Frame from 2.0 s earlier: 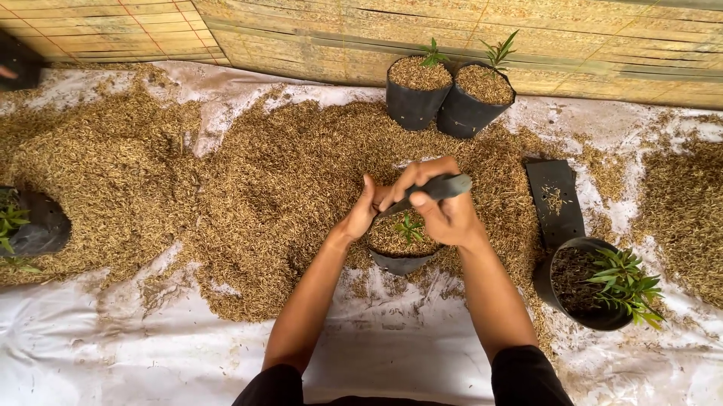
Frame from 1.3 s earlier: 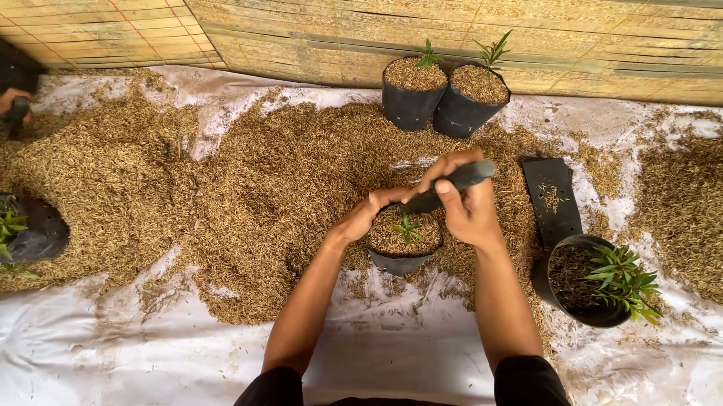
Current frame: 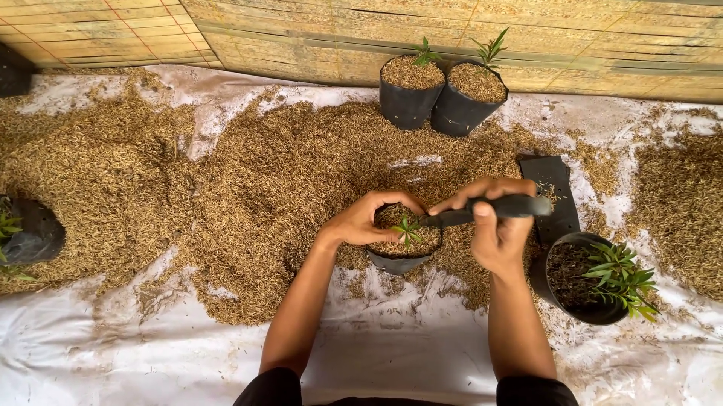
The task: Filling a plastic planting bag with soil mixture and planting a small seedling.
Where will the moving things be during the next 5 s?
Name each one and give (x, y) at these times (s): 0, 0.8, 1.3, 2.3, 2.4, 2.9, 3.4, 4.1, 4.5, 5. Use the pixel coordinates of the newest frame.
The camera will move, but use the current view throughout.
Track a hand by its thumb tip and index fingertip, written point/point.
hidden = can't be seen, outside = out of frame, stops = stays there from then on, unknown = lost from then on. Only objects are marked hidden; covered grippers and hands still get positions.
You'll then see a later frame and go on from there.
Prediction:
dark green garden trowel: (477, 212) (483, 234) (469, 242) (434, 245) (423, 244) (387, 222) (415, 187) (399, 194) (382, 204) (415, 162)
left hand: (409, 243)/(423, 215) (409, 236)/(421, 220) (410, 228)/(421, 215) (374, 185)/(429, 207) (366, 180)/(426, 199) (350, 232)/(375, 180) (376, 168)/(400, 206) (366, 177)/(402, 209) (377, 190)/(394, 201) (355, 173)/(409, 197)
right hand: (483, 199)/(490, 199) (490, 224)/(497, 223) (471, 234)/(481, 234) (413, 244)/(414, 241) (407, 246)/(412, 241) (370, 239)/(370, 225) (400, 193)/(401, 180) (390, 201)/(387, 190) (373, 208)/(373, 196) (426, 128)/(421, 124)

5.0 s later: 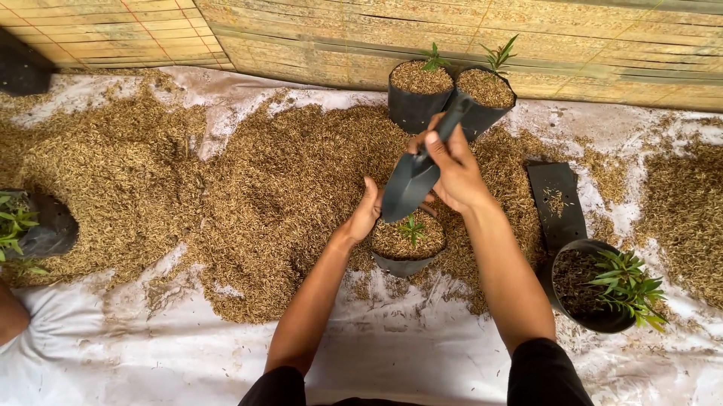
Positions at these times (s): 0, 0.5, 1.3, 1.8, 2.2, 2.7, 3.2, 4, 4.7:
dark green garden trowel: (421, 164) (424, 170) (431, 171) (460, 178) (454, 177) (446, 176) (473, 197) (453, 205) (445, 181)
left hand: (362, 174)/(415, 199) (360, 166)/(420, 159) (355, 168)/(416, 163) (361, 171)/(418, 171) (368, 177)/(422, 178) (375, 172)/(421, 169) (377, 175)/(433, 182) (377, 176)/(432, 186) (411, 242)/(411, 238)
right hand: (432, 130)/(428, 126) (432, 141)/(432, 139) (448, 138)/(449, 135) (471, 147)/(469, 148) (465, 151)/(465, 152) (459, 152)/(463, 150) (485, 171)/(487, 168) (462, 184)/(466, 176) (458, 158)/(463, 150)

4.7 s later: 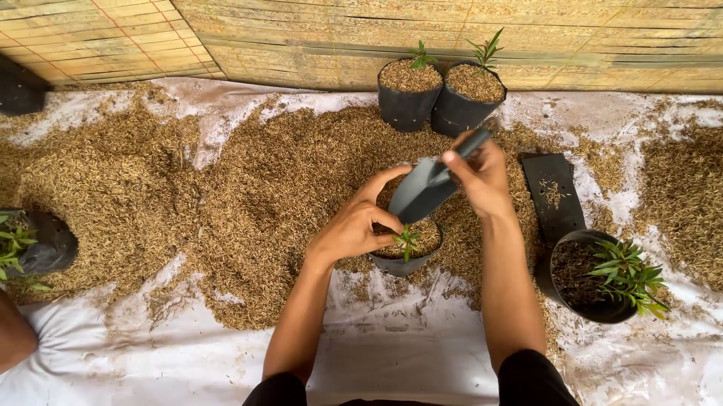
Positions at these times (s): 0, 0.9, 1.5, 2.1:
dark green garden trowel: (436, 178) (410, 161) (403, 166) (441, 172)
left hand: (403, 242)/(403, 237) (358, 202)/(366, 190) (358, 203)/(370, 188) (369, 187)/(378, 183)
right hand: (448, 155)/(453, 146) (416, 153)/(424, 148) (415, 153)/(419, 152) (455, 160)/(457, 152)

